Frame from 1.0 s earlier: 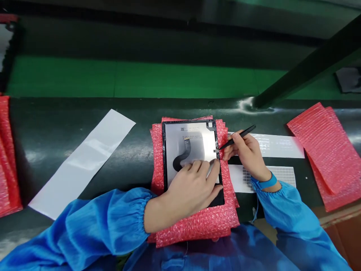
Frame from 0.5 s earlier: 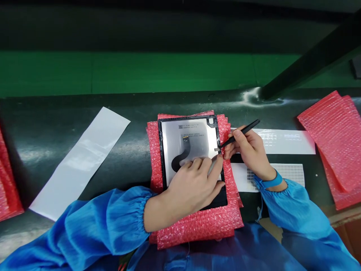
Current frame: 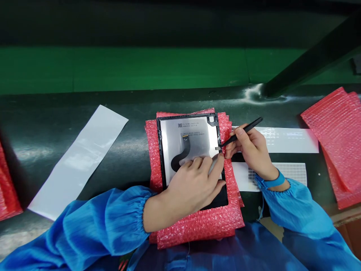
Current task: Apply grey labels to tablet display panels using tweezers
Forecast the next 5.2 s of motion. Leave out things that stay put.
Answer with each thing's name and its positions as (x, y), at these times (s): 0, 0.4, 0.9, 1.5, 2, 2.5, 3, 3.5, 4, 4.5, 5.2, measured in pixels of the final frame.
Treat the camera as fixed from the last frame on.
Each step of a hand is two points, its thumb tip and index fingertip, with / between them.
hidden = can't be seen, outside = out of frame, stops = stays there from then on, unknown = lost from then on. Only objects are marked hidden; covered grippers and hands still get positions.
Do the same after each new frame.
black tweezers: (242, 132) (242, 132) (241, 132) (280, 127) (278, 163) (277, 160) (278, 159) (282, 150) (190, 130) (186, 134) (188, 134)
small grey label: hidden hidden hidden hidden hidden hidden hidden (244, 158) (167, 148) (165, 152) (167, 151)
left hand: (222, 179)/(220, 156) (220, 178)/(219, 156) (221, 178)/(219, 152) (220, 176)/(218, 150) (227, 174)/(224, 149) (242, 204)/(239, 171) (245, 202)/(240, 170) (246, 212)/(238, 179) (210, 200)/(203, 161) (201, 194)/(206, 164) (198, 198)/(202, 172)
right hand: (237, 129)/(232, 136) (236, 129)/(232, 136) (235, 128)/(232, 136) (267, 123)/(258, 130) (272, 162)/(267, 162) (269, 159)/(264, 160) (272, 157)/(266, 158) (278, 145)/(272, 150) (175, 129)/(187, 136) (173, 132)/(182, 139) (174, 133)/(182, 139)

